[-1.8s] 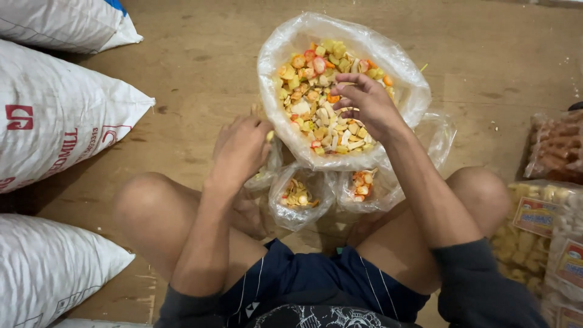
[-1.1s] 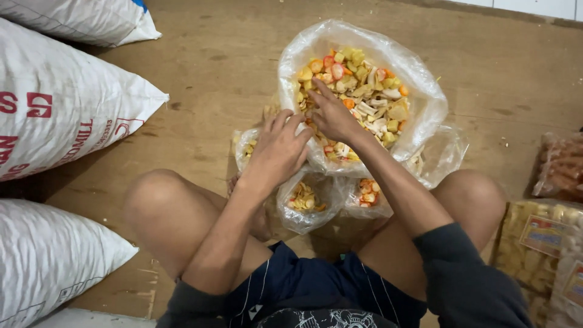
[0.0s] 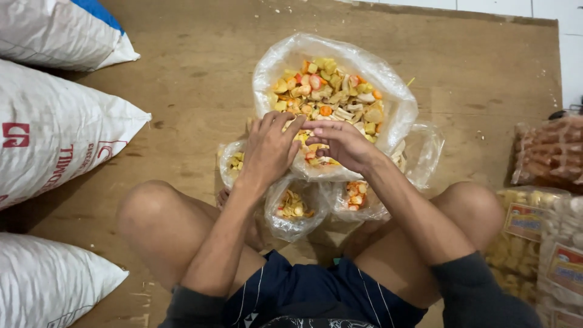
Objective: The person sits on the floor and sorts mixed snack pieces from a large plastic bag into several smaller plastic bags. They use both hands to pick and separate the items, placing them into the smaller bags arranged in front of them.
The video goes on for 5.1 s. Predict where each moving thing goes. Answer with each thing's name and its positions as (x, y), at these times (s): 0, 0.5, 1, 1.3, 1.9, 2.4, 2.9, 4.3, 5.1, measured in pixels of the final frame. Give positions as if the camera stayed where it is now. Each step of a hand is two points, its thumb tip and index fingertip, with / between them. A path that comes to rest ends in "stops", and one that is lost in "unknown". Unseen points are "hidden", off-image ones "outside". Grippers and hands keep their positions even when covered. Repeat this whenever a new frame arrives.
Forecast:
left hand: (297, 143)/(304, 120) (307, 141)/(311, 122) (257, 167)/(253, 158) (263, 156)/(262, 145) (276, 142)/(278, 133) (283, 143)/(286, 134) (317, 155)/(309, 136) (270, 165)/(266, 148) (297, 149)/(299, 135)
right hand: (317, 134)/(304, 126) (331, 125)/(320, 134) (355, 141)/(363, 137) (358, 132)/(362, 129) (355, 133)/(358, 128) (345, 151)/(346, 132) (317, 141)/(329, 123) (317, 133)/(321, 122) (323, 143)/(311, 133)

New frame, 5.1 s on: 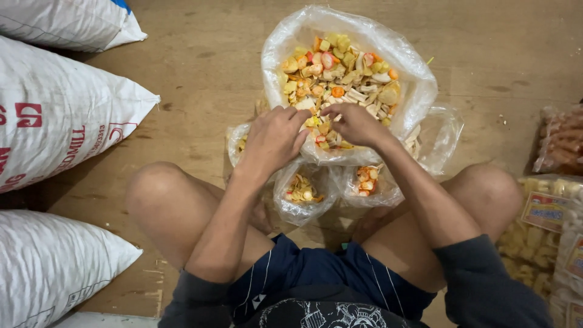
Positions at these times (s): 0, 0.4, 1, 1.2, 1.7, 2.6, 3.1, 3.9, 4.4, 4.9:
left hand: (307, 132)/(308, 117) (302, 133)/(303, 119) (302, 129)/(304, 118) (303, 129)/(306, 114) (317, 131)/(317, 109) (292, 133)/(292, 115) (308, 129)/(308, 116) (352, 114)/(346, 107) (311, 110)/(318, 117) (320, 118)/(314, 112)
right hand: (333, 127)/(321, 115) (311, 129)/(304, 113) (313, 131)/(313, 115) (322, 123)/(319, 103) (316, 126)/(316, 105) (361, 125)/(361, 114) (356, 109)/(358, 101) (432, 122)/(435, 108) (455, 109)/(462, 86) (396, 130)/(393, 111)

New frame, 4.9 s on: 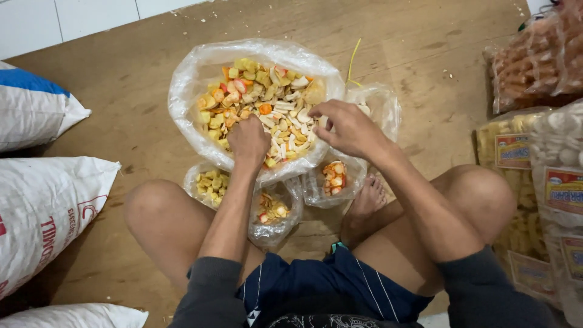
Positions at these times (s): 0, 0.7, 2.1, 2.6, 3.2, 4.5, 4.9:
white snack stick: hidden hidden (284, 105) (327, 115) hidden hidden hidden
white snack stick: hidden hidden hidden hidden hidden (263, 120) (282, 108)
left hand: (262, 137)/(255, 132) (280, 131)/(277, 115) (286, 119)/(284, 101) (285, 116)/(276, 100) (263, 131)/(263, 119) (279, 142)/(272, 126) (305, 122)/(292, 106)
right hand: (317, 132)/(308, 116) (336, 124)/(329, 110) (309, 131)/(305, 116) (332, 130)/(329, 118) (360, 117)/(363, 105) (370, 118)/(364, 93) (318, 135)/(313, 112)

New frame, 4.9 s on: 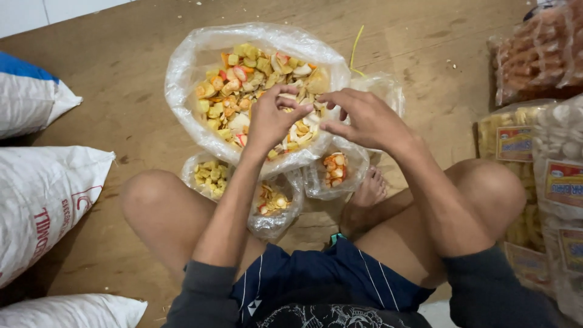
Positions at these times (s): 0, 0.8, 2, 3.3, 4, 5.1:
left hand: (312, 111)/(298, 95) (282, 123)/(282, 112) (286, 119)/(284, 103) (281, 130)/(274, 119) (274, 112)/(267, 98) (209, 166)/(197, 146)
right hand: (326, 125)/(320, 102) (381, 117)/(383, 101) (378, 114)/(375, 94) (361, 115)/(360, 104) (285, 127)/(279, 101) (271, 123)/(265, 113)

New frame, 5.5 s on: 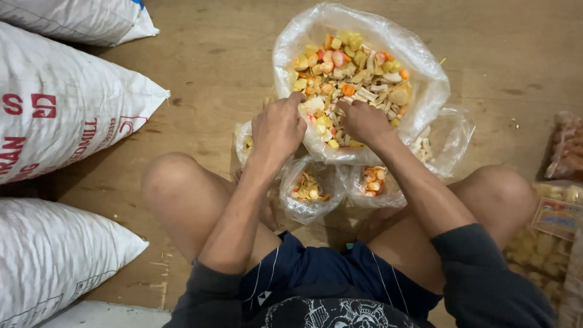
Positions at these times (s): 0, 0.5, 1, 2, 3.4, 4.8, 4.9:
left hand: (299, 124)/(303, 106) (308, 122)/(309, 106) (322, 121)/(323, 106) (338, 117)/(342, 118) (342, 123)/(342, 114) (372, 127)/(386, 117) (369, 131)/(387, 119)
right hand: (343, 121)/(338, 108) (340, 120)/(340, 116) (347, 111)/(344, 102) (477, 129)/(487, 107) (460, 125)/(463, 123) (461, 138)/(460, 110) (458, 137)/(457, 110)

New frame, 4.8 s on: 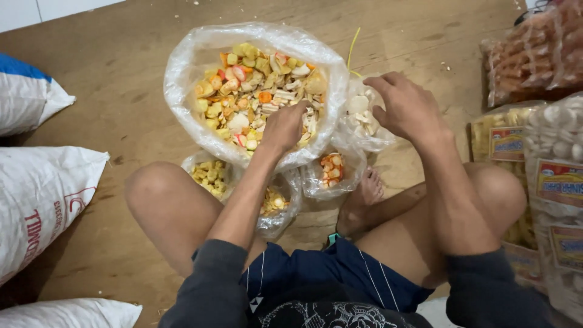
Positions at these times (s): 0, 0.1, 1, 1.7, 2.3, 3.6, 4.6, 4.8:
left hand: (300, 124)/(310, 110) (300, 128)/(312, 111) (303, 118)/(310, 108) (298, 121)/(304, 97) (293, 119)/(305, 106) (313, 106)/(308, 91) (241, 117)/(229, 108) (241, 106)/(237, 104)
right hand: (375, 110)/(366, 84) (371, 110)/(362, 85) (345, 107)/(339, 92) (371, 116)/(367, 86) (359, 107)/(355, 90) (362, 102)/(364, 90) (316, 111)/(315, 101) (307, 114)/(307, 103)

